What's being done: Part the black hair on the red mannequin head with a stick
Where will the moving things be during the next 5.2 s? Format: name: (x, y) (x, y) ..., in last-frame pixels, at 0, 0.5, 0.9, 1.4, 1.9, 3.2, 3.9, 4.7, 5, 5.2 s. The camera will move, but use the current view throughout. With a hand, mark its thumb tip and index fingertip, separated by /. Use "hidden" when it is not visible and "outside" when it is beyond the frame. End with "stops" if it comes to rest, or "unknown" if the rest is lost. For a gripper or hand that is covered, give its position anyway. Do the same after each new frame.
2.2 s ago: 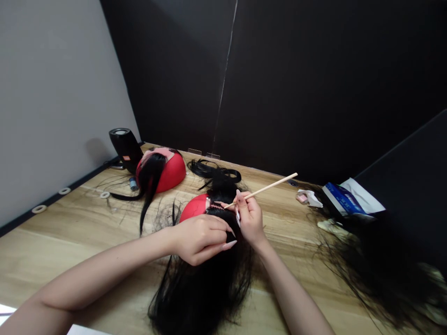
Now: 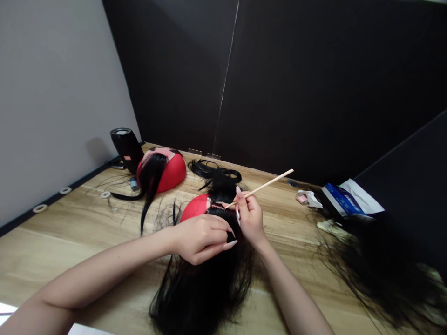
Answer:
long wooden stick: (260, 188) (264, 193) (264, 195) (267, 198) (266, 196) (262, 196) (258, 191) (260, 194) stops
left hand: (227, 247)/(222, 254) (228, 247)/(222, 255) (216, 196)/(210, 208) (228, 206)/(220, 209) (227, 208)/(220, 210) (222, 196)/(211, 205) (229, 195)/(217, 210) (226, 184)/(214, 200) stops

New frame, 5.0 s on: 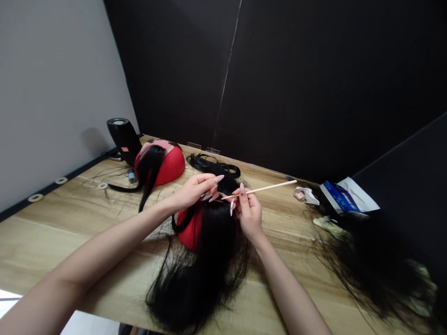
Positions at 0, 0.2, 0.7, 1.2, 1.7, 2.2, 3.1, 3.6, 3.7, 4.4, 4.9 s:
long wooden stick: (260, 189) (259, 190) (258, 189) (258, 185) (256, 186) (266, 185) (271, 189) (284, 183) (286, 182) (321, 183) (355, 211)
left hand: (224, 177)/(211, 194) (224, 178)/(211, 193) (224, 179)/(212, 195) (227, 184)/(214, 200) (226, 182)/(212, 198) (226, 181)/(213, 199) (224, 180)/(209, 197) (215, 171)/(206, 189) (212, 169)/(204, 187) (225, 186)/(209, 204) (218, 170)/(207, 189)
right hand: (242, 190)/(234, 195) (241, 190)/(234, 195) (242, 189)/(235, 195) (244, 185)/(238, 195) (241, 187)/(235, 195) (239, 190)/(234, 198) (239, 194)/(231, 202) (258, 183)/(249, 191) (265, 180)/(255, 190) (314, 171)/(302, 181) (306, 177)/(299, 180)

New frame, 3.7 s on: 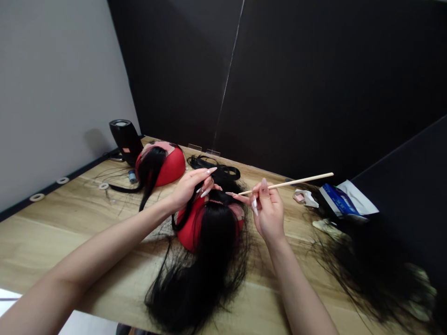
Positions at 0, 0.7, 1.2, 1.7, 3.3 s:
long wooden stick: (285, 184) (319, 185) (353, 213) (251, 229) (294, 216)
left hand: (213, 170)/(204, 188) (225, 188)/(209, 205) (219, 172)/(207, 190) (228, 205)/(221, 212) unknown
right hand: (264, 182)/(254, 191) (312, 174)/(301, 183) (304, 180)/(298, 182) (225, 215)/(224, 188) (260, 192)/(261, 180)

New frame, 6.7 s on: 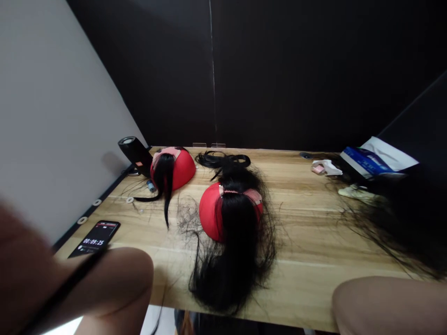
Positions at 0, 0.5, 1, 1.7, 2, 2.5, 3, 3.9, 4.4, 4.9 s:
long wooden stick: hidden (268, 183) (280, 184) (269, 188) (267, 189) (268, 190) (314, 165) (274, 170) (273, 169) (271, 165)
thin lock of black hair: hidden (200, 208) (200, 211) (198, 215) (200, 211) (194, 218) (194, 228) (196, 236) stops

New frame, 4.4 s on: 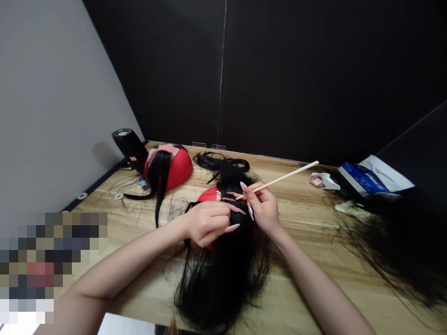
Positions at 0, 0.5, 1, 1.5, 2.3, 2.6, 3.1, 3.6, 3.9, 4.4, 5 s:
long wooden stick: (277, 181) (275, 176) (272, 174) (274, 175) (274, 181) (276, 181) (279, 183) (277, 183) (276, 184) (272, 183) (268, 179)
thin lock of black hair: (188, 248) (187, 249) (187, 249) (187, 250) (187, 248) (188, 239) (188, 240) (187, 239) (187, 241) (186, 235) (186, 230)
left hand: (231, 229)/(220, 236) (231, 229)/(222, 237) (231, 229)/(222, 236) (231, 228)/(220, 236) (230, 221)/(223, 230) (232, 196)/(222, 203) (236, 203)/(230, 204) (234, 205)/(233, 204) (231, 205)/(233, 205) (232, 200)/(221, 208) (231, 195)/(216, 203)
right hand: (242, 187)/(246, 194) (241, 187)/(246, 194) (238, 188)/(244, 192) (243, 184)/(246, 193) (255, 181)/(251, 193) (256, 180)/(251, 192) (259, 181)/(252, 193) (259, 180)/(253, 192) (260, 180)/(253, 192) (260, 179)/(253, 191) (252, 181)/(249, 188)

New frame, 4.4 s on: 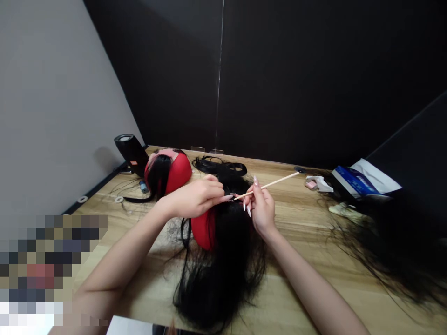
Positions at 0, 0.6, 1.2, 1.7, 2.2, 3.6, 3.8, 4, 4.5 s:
long wooden stick: (267, 185) (262, 181) (263, 179) (271, 179) (271, 182) (274, 178) (276, 179) (279, 178) (303, 175)
thin lock of black hair: (186, 234) (185, 229) (186, 229) (185, 229) (185, 229) (185, 231) (185, 230) (185, 230) (183, 211)
left hand: (229, 200)/(218, 208) (228, 196)/(214, 204) (227, 192)/(214, 202) (222, 180)/(211, 193) (219, 180)/(211, 193) (225, 183)/(213, 196) (223, 183)/(212, 196) (219, 178)/(210, 192) (190, 149)/(185, 167)
right hand: (255, 181)/(249, 193) (248, 183)/(246, 190) (249, 182)/(247, 191) (248, 186)/(242, 191) (244, 190)/(238, 195) (252, 182)/(248, 192) (253, 182)/(249, 191) (259, 180)/(252, 189) (286, 171)/(275, 183)

